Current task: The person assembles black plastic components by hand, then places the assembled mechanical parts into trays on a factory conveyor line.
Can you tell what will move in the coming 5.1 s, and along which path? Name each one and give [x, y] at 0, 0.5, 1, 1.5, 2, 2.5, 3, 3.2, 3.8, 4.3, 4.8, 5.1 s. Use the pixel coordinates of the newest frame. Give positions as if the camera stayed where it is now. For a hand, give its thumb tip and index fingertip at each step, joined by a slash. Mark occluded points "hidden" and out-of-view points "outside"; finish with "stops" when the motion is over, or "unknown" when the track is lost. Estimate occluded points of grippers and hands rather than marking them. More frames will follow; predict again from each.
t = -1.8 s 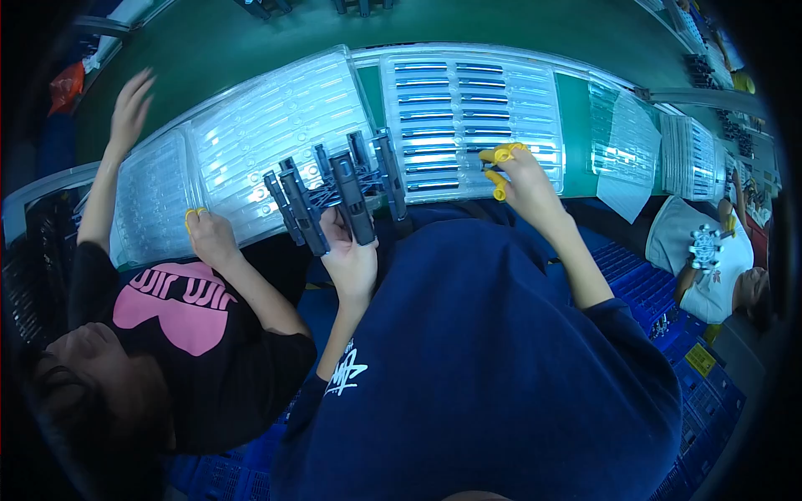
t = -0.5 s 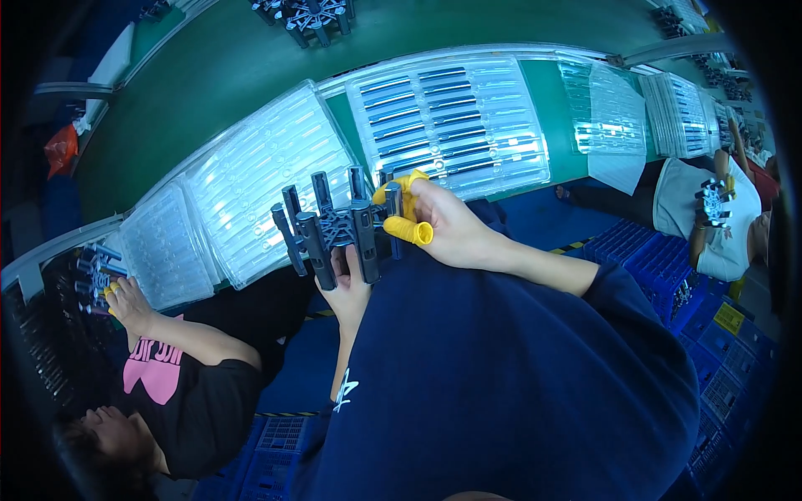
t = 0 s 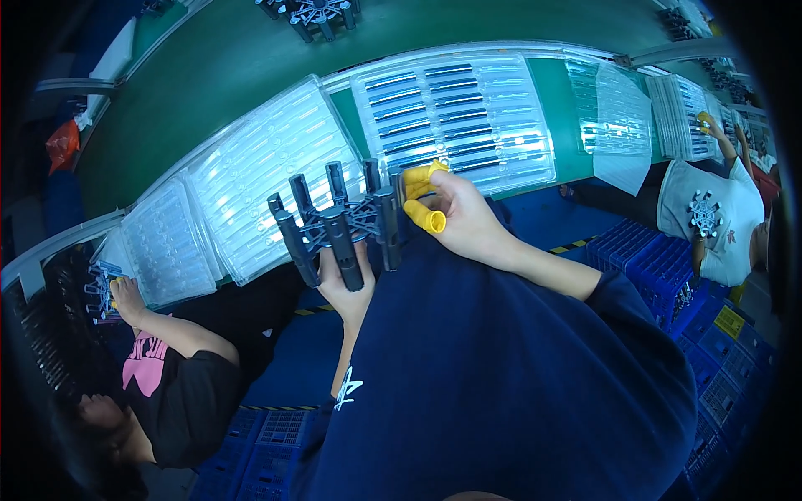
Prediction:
black multi-arm part holder: [336, 223] [353, 223] [362, 218] [360, 228] [373, 259] [348, 355] [444, 435] [469, 406] [482, 395] hidden hidden hidden
slim black plastic part: [397, 204] [412, 199] [423, 196] [434, 196] [449, 240] [474, 207] [484, 219] [499, 219] [498, 209] [490, 189] hidden hidden
left hand: [358, 239]/[355, 246] [368, 246]/[362, 253] [375, 243]/[366, 241] [374, 244]/[367, 254] [386, 276]/[380, 276] [362, 358]/[360, 357] [450, 431]/[457, 428] [479, 405]/[486, 405] [481, 399]/[486, 399] [401, 419]/[393, 417] [395, 43]/[385, 22] outside
right hand: [407, 218]/[402, 188] [413, 212]/[425, 196] [420, 206]/[432, 188] [429, 213]/[428, 192] [449, 239]/[447, 217] [484, 211]/[474, 199] [496, 220]/[482, 215] [500, 219]/[488, 213] [503, 211]/[492, 208] [502, 201]/[493, 195] [532, 191]/[526, 177] [540, 174]/[536, 154]

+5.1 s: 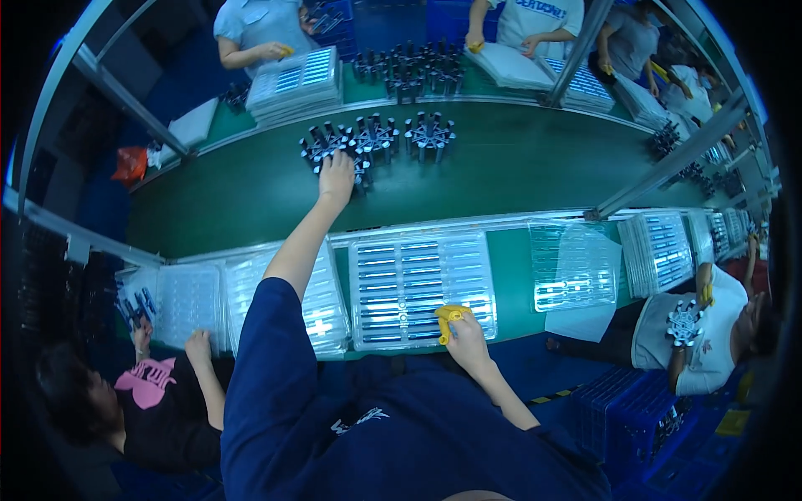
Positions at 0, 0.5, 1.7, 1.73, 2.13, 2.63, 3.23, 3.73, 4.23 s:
black multi-arm part holder: [342, 163] [363, 175] [432, 376] [431, 375] [441, 377] [433, 375] [435, 371] [434, 365] [434, 365]
slim black plastic part: hidden hidden hidden hidden hidden [478, 368] [475, 360] [475, 336] [475, 336]
left hand: [348, 176]/[349, 161] [344, 186]/[342, 181] [433, 393]/[430, 401] [431, 393]/[428, 402] [444, 391]/[436, 408] [434, 393]/[429, 402] [441, 380]/[435, 392] [431, 369]/[431, 391] [427, 368]/[437, 377]
right hand: [447, 331]/[443, 317] [476, 345]/[478, 331] [476, 364]/[473, 345] [475, 364]/[472, 345] [470, 369]/[467, 354] [479, 365]/[477, 350] [473, 365]/[471, 352] [483, 343]/[478, 337] [487, 340]/[478, 330]

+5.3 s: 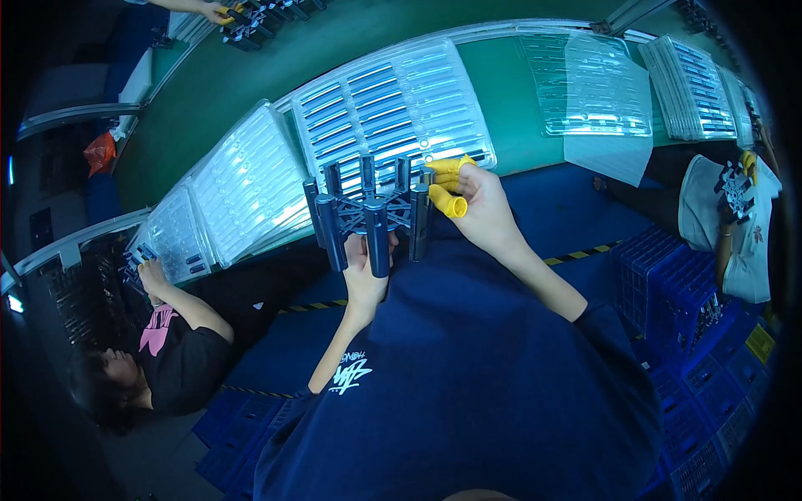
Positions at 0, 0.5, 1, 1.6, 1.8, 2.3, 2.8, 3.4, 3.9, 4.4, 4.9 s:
black multi-arm part holder: [368, 213] [367, 213] [341, 216] [357, 207] [363, 206] [361, 209] [367, 208] [350, 202] [340, 207] [352, 203] [350, 208]
slim black plastic part: [427, 194] [439, 192] [430, 158] [439, 144] stops
slim black plastic part: hidden hidden hidden hidden [411, 203] [413, 208] [424, 188] [415, 175] [436, 132] [440, 138] [440, 138]
left hand: [377, 229]/[384, 240] [372, 234]/[375, 236] [346, 230]/[361, 229] [371, 228]/[378, 227] [375, 228]/[378, 228] [374, 228]/[381, 238] [381, 239]/[373, 238] [362, 219]/[369, 227] [356, 215]/[357, 226] [354, 217]/[374, 219] [358, 226]/[367, 230]
right hand: [427, 198]/[426, 173] [438, 179]/[437, 164] [453, 158]/[443, 152] [405, 199]/[402, 160] [412, 205]/[403, 171] [409, 212]/[402, 177] [420, 194]/[423, 175] [414, 195]/[412, 170] [451, 139]/[439, 123] [418, 168]/[409, 150] [399, 207]/[392, 175]

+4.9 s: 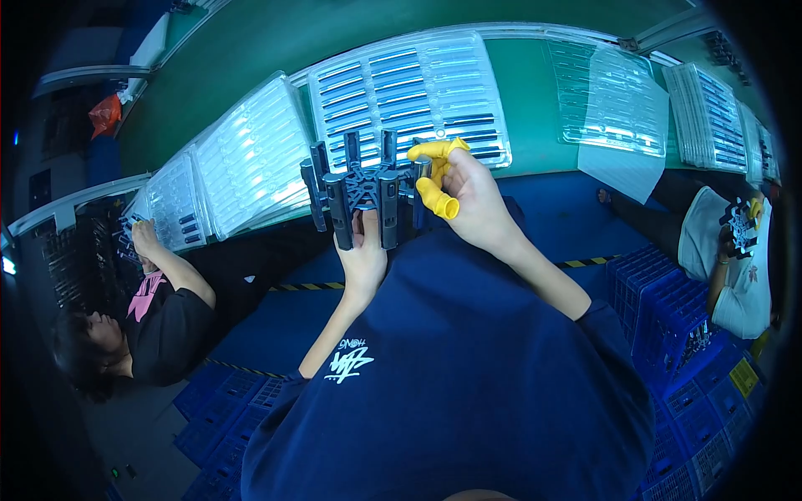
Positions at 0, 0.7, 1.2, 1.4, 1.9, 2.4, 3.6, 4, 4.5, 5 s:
black multi-arm part holder: [363, 188] [366, 188] [357, 190] [354, 192] [347, 194] [334, 206] [354, 192] [357, 193] [365, 188] [348, 190]
slim black plastic part: [420, 188] [430, 173] [424, 168] [424, 166] [423, 168] [482, 111] [464, 119] stops
slim black plastic part: hidden hidden hidden hidden hidden hidden [407, 195] [411, 197] [424, 170] [407, 166]
left hand: [370, 208]/[379, 213] [376, 212]/[375, 224] [372, 213]/[371, 221] [368, 214]/[368, 222] [360, 216]/[362, 223] [344, 219]/[352, 224] [366, 215]/[369, 214] [366, 216]/[369, 218] [371, 210]/[372, 220] [363, 207]/[367, 215]
right hand: [418, 192]/[414, 158] [426, 179]/[433, 159] [418, 187]/[420, 155] [417, 190]/[425, 158] [414, 192]/[426, 160] [488, 121]/[484, 103] [408, 193]/[407, 156] [405, 194]/[395, 159] [420, 177]/[426, 149] [407, 185]/[412, 154]

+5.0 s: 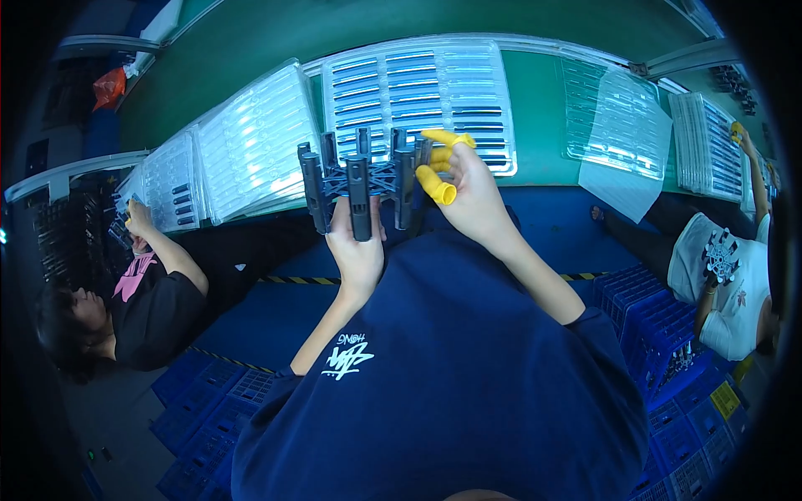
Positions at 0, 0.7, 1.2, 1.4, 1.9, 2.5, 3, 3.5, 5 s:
black multi-arm part holder: [360, 180] [318, 186] [350, 186] [353, 188] [363, 182] [357, 179] [358, 183] [342, 186] [346, 182]
slim black plastic part: [424, 160] [469, 135] [467, 94] [464, 98] [466, 101] stops
slim black plastic part: hidden hidden hidden hidden hidden [411, 178] [410, 185] [410, 181] [434, 98]
left hand: [374, 198]/[375, 207] [332, 196]/[343, 207] [356, 200]/[363, 213] [362, 201]/[365, 211] [363, 191]/[379, 198] [364, 198]/[371, 202] [367, 205]/[369, 210] [350, 201]/[361, 211] [359, 200]/[379, 200]
right hand: [420, 180]/[427, 151] [462, 141]/[466, 119] [480, 101]/[471, 89] [480, 102]/[469, 88] [460, 118]/[454, 105] [407, 183]/[415, 149] [401, 189]/[403, 154] [409, 178]/[413, 141] [390, 177]/[389, 145]

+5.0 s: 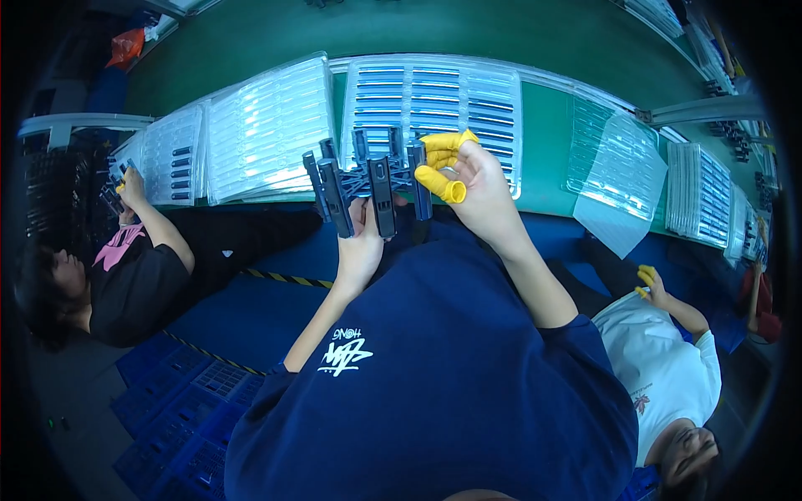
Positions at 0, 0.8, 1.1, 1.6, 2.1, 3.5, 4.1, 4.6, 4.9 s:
black multi-arm part holder: [367, 179] [365, 184] [345, 181] [361, 196] [360, 189] [369, 182] [367, 184] [371, 173] [364, 170]
slim black plastic part: [420, 178] [434, 175] [451, 175] [482, 91] stops
slim black plastic part: hidden hidden hidden hidden hidden [431, 180] [426, 183] [429, 177] [418, 166]
left hand: [378, 198]/[396, 202] [376, 202]/[386, 216] [358, 198]/[369, 207] [366, 211]/[370, 213] [358, 202]/[372, 205] [379, 198]/[384, 208] [377, 200]/[385, 211] [378, 186]/[389, 206] [372, 191]/[376, 201]
right hand: [420, 179]/[422, 150] [426, 184]/[436, 153] [442, 173]/[452, 142] [483, 95]/[480, 85] [485, 98]/[481, 83] [427, 170]/[427, 146] [423, 169]/[424, 142] [429, 161]/[419, 134] [419, 151]/[417, 122]

